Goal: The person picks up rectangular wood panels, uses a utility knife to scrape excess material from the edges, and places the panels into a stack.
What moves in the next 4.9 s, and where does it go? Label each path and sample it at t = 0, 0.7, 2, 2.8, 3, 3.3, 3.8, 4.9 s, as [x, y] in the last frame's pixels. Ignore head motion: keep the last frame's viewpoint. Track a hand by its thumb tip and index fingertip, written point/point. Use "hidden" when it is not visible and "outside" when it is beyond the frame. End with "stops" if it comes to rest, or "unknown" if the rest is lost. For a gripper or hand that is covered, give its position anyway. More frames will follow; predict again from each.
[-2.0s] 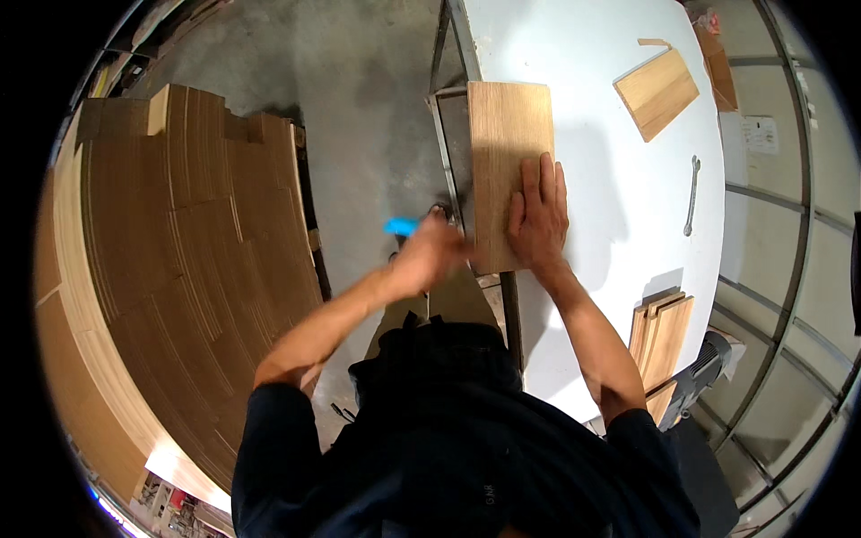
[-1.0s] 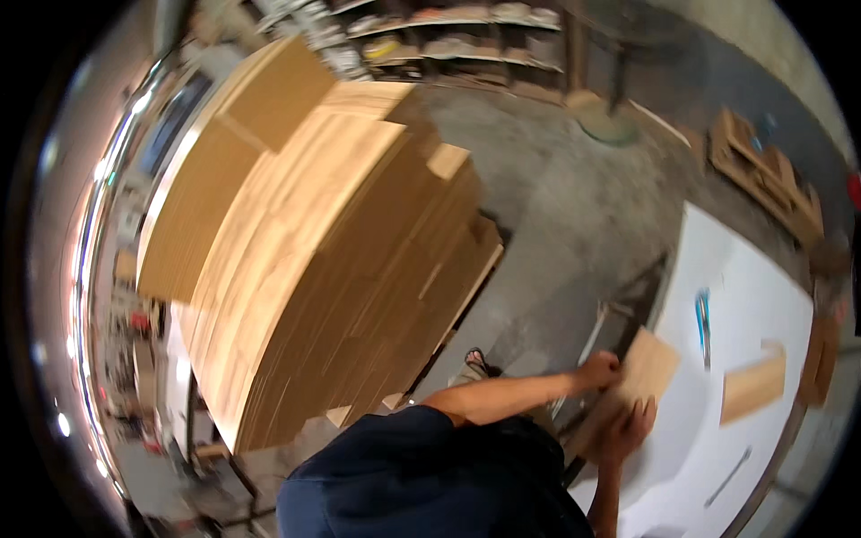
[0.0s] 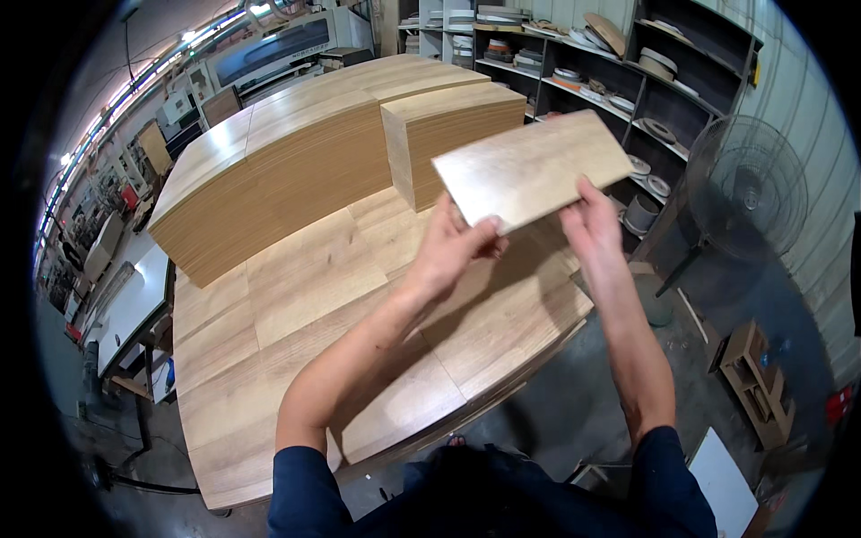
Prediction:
rectangular wood panel: [531, 168] [453, 109] [462, 113] stops
left hand: [492, 217]/[467, 187] [403, 133]/[394, 132] [415, 128]/[385, 115] [703, 456]/[723, 466] outside outside outside outside
right hand: [580, 177]/[571, 167] [515, 111]/[513, 105] [525, 108]/[522, 102] outside outside unknown

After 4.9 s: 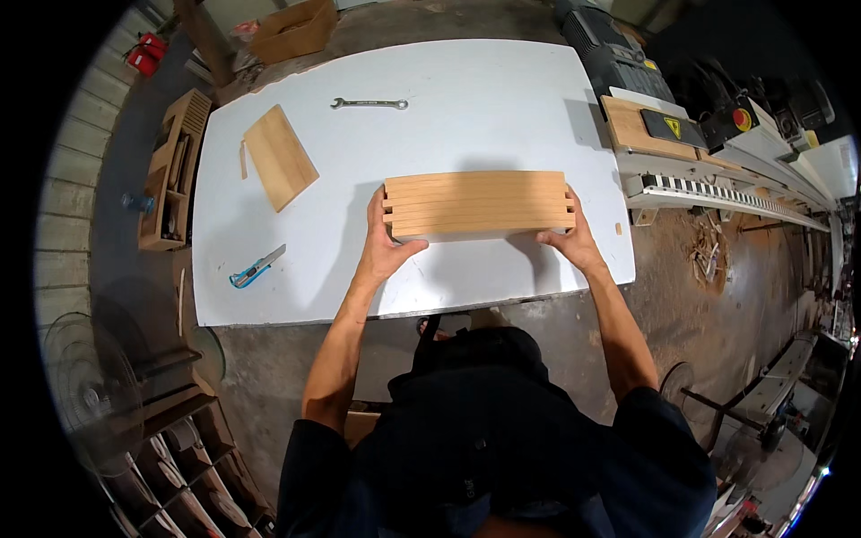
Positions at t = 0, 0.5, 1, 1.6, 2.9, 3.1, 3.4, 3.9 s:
small stack of wood panels: [476, 204] [482, 203] [480, 205] [313, 329] outside stops
left hand: [423, 242]/[390, 187] [423, 244]/[391, 185] [406, 250]/[388, 188] [246, 363]/[281, 361] outside outside outside outside
right hand: [537, 237]/[563, 184] [543, 234]/[564, 177] [541, 246]/[556, 180] [351, 219]/[368, 235] outside outside outside outside

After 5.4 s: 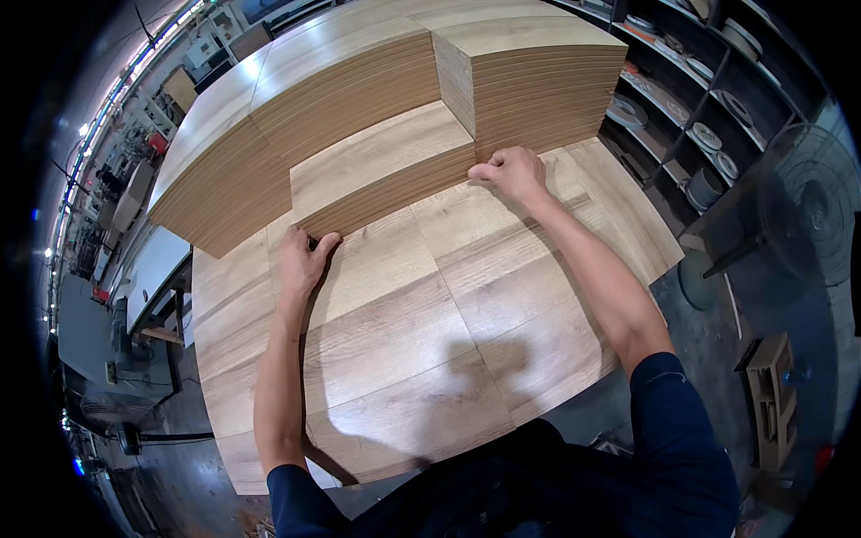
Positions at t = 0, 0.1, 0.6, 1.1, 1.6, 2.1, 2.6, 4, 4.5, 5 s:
left hand: [334, 235]/[315, 233] [333, 235]/[315, 232] [334, 231]/[319, 225] [310, 207]/[321, 195] [268, 206]/[303, 189] [268, 208]/[303, 214] [271, 203]/[305, 211] [316, 227]/[314, 214] [342, 224]/[312, 211] [334, 215]/[303, 199]
right hand: [470, 174]/[494, 178] [471, 169]/[495, 176] [468, 165]/[491, 174] [479, 147]/[494, 161] [476, 158]/[495, 169] [563, 132]/[574, 129] [580, 123]/[580, 120] [583, 133]/[587, 109] stops

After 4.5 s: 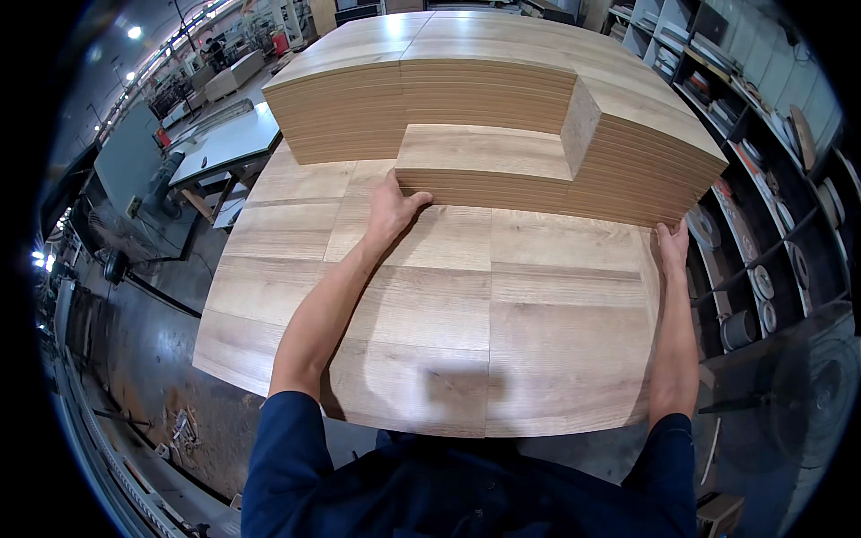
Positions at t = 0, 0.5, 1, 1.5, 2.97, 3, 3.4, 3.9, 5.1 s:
small stack of wood panels: [484, 164] [488, 164] [500, 164] [495, 165] [496, 163] [497, 164] [484, 164] [482, 167] [651, 221]
left hand: [429, 197]/[409, 173] [427, 185]/[407, 158] [494, 204]/[494, 151] [523, 201]/[528, 151] [490, 188]/[482, 148] [502, 188]/[496, 149] [524, 180]/[516, 145] [401, 188]/[394, 166] outside
right hand: [659, 225]/[673, 207] [660, 228]/[672, 210] [657, 224]/[676, 210] [653, 224]/[673, 211] [655, 224]/[674, 210] [656, 224]/[674, 209] [653, 223]/[668, 208] [657, 226]/[669, 211] [657, 246]/[683, 233]

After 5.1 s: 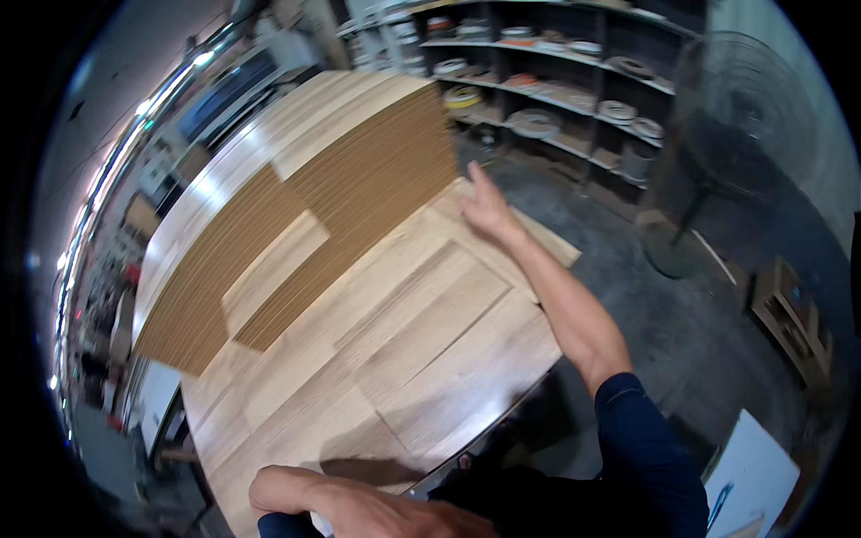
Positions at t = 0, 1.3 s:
right hand: [458, 199]/[472, 164] outside

